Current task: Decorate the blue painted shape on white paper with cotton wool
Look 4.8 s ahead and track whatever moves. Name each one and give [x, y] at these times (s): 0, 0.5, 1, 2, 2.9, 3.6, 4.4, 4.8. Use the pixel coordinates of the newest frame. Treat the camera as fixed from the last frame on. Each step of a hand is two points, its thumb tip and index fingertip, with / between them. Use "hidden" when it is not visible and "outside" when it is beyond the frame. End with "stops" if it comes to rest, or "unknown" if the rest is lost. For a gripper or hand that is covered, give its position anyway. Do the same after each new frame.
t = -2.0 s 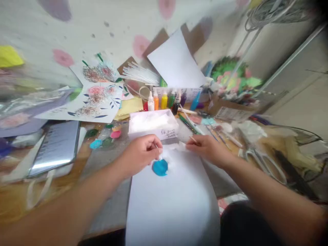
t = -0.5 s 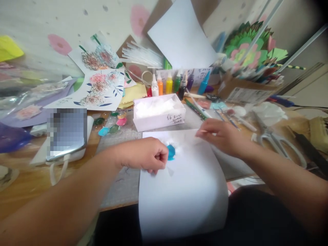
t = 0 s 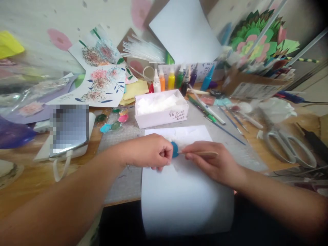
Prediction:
wooden craft stick: [200, 153] [210, 160] [197, 156] [196, 149] hidden hidden [213, 142] [213, 128]
small white cotton piece: hidden hidden hidden hidden hidden [188, 128] [170, 162] [179, 155]
left hand: [168, 164]/[167, 166] [174, 153]/[173, 156] [175, 150]/[175, 153] [171, 156]/[176, 158] [170, 137]/[171, 140] [173, 137]/[174, 128] [174, 153]/[172, 159] [174, 156]/[179, 150]
right hand: [188, 156]/[182, 154] [197, 160]/[190, 160] [187, 158]/[182, 157] [186, 152]/[184, 154] [201, 127]/[196, 134] [192, 131]/[193, 134] [208, 125]/[201, 138] [200, 132]/[202, 137]

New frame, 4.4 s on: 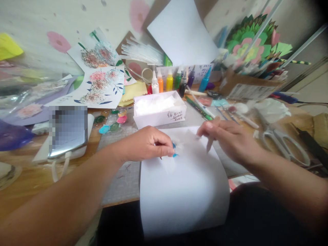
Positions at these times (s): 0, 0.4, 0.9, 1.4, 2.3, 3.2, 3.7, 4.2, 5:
wooden craft stick: [210, 141] [210, 128] [200, 149] [199, 156] [198, 152] [203, 139] [207, 134] [199, 135] [200, 146]
small white cotton piece: [168, 161] [176, 155] [175, 158] [175, 162] [177, 159] [177, 156] [177, 156] [177, 156] hidden
small white cotton piece: hidden hidden hidden hidden hidden hidden hidden [189, 140] [180, 146]
left hand: [173, 153]/[170, 159] [172, 155]/[177, 150] [176, 153]/[174, 150] [174, 157]/[177, 155] [170, 158]/[173, 156] [171, 136]/[167, 138] [174, 140]/[169, 141] [174, 139]/[171, 141] [183, 142]/[179, 146]
right hand: [204, 125]/[198, 138] [198, 132]/[200, 137] [196, 153]/[195, 154] [194, 160]/[191, 160] [192, 157]/[190, 158] [202, 137]/[200, 140] [202, 141]/[195, 132] [194, 135]/[192, 138] [191, 147]/[187, 148]

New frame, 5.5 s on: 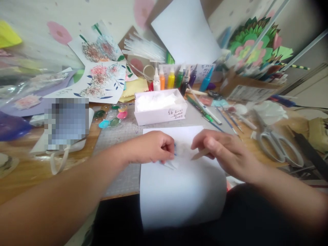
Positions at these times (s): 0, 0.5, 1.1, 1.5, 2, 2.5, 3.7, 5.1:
white paper sheet with blue painted shape: [182, 176] [182, 176] [182, 176] [182, 176] [196, 176] [202, 173] [192, 150] [193, 156]
wooden craft stick: [201, 154] [198, 162] [213, 130] [202, 143] [229, 133] [244, 122] [254, 131] [192, 129]
small white cotton piece: [172, 164] [175, 156] [174, 156] [174, 156] hidden hidden hidden hidden
small white cotton piece: hidden hidden hidden hidden [204, 135] [216, 128] [229, 139] [179, 151]
left hand: [173, 157]/[171, 159] [173, 155]/[173, 156] [172, 153]/[168, 156] [159, 131]/[159, 128] [156, 135]/[154, 133] [158, 130]/[155, 130] [142, 151]/[136, 142] [174, 147]/[174, 149]
right hand: [206, 139]/[195, 152] [188, 164]/[184, 164] [206, 129]/[204, 135] [198, 150]/[193, 148] [211, 134]/[213, 134] [222, 129]/[224, 126] [235, 138]/[236, 137] [183, 133]/[186, 133]

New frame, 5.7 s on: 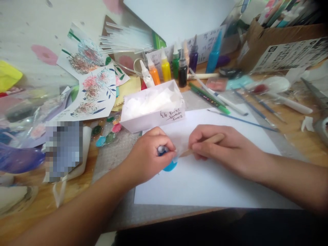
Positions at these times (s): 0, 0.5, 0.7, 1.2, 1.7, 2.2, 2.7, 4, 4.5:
wooden craft stick: [202, 145] [193, 146] [191, 143] [191, 145] [187, 145] [183, 146] [182, 141] hidden [192, 146]
small white cotton piece: [175, 154] [175, 154] [175, 153] [165, 153] hidden hidden hidden hidden hidden
small white cotton piece: hidden hidden hidden hidden hidden hidden hidden [159, 93] [157, 148]
left hand: [174, 152]/[174, 155] [172, 149]/[173, 152] [170, 148]/[172, 151] [162, 161]/[163, 145] [153, 168]/[159, 169] [155, 172]/[154, 172] [158, 157]/[163, 155] [138, 132]/[143, 126] [157, 147]/[157, 152]
right hand: [193, 144]/[196, 152] [185, 147]/[186, 154] [183, 145]/[183, 153] [185, 143]/[188, 148] [180, 144]/[184, 148] [176, 143]/[181, 148] [174, 140]/[178, 145] [163, 96]/[168, 96] [188, 111]/[178, 133]

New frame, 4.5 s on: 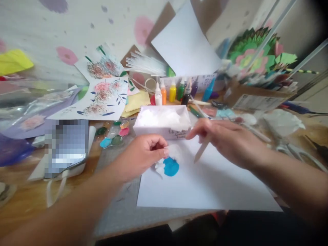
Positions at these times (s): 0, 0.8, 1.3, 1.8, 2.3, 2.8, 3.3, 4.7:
wooden craft stick: [202, 150] [179, 153] [175, 153] [208, 120] [189, 101] hidden hidden [183, 149]
small white cotton piece: [172, 151] [171, 160] [170, 158] [172, 158] [172, 158] hidden hidden hidden
small white cotton piece: hidden hidden hidden hidden [177, 127] [179, 158] [173, 154] [172, 158]
left hand: [171, 151]/[168, 156] [170, 159]/[168, 164] [169, 158]/[166, 159] [170, 161]/[164, 156] [168, 153]/[165, 154] [177, 159]/[176, 161] [171, 151]/[168, 156] [173, 168]/[168, 156]
right hand: [202, 125]/[191, 140] [181, 149]/[187, 159] [171, 147]/[177, 156] [211, 98]/[206, 116] [181, 124]/[182, 125] [180, 157]/[185, 160] [195, 150]/[197, 153] [179, 136]/[180, 151]

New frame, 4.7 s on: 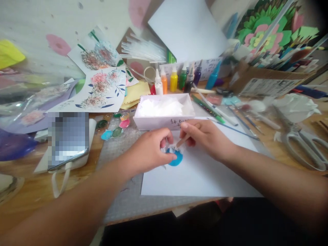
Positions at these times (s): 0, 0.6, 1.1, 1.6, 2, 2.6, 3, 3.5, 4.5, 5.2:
wooden craft stick: [186, 138] hidden hidden hidden hidden hidden hidden hidden [203, 147] [209, 153]
small white cotton piece: hidden [203, 143] [203, 143] [204, 144] [203, 144] [187, 149] [185, 146] [184, 151] [179, 156] [180, 156]
left hand: [175, 157]/[170, 146] [173, 144]/[169, 144] [176, 156]/[174, 158] [171, 150]/[174, 149] [170, 144]/[170, 145] [191, 162]/[185, 140] [185, 150]/[179, 152] [187, 157]/[179, 156] [180, 163]/[171, 166] [179, 153]/[173, 156]
right hand: [180, 124]/[182, 140] [207, 145]/[200, 139] [209, 150]/[200, 138] [206, 142]/[206, 146] [208, 148]/[207, 147] [197, 147]/[199, 151] [192, 150]/[189, 148] [192, 154]/[189, 144] [197, 147]/[192, 150] [202, 155]/[194, 157]

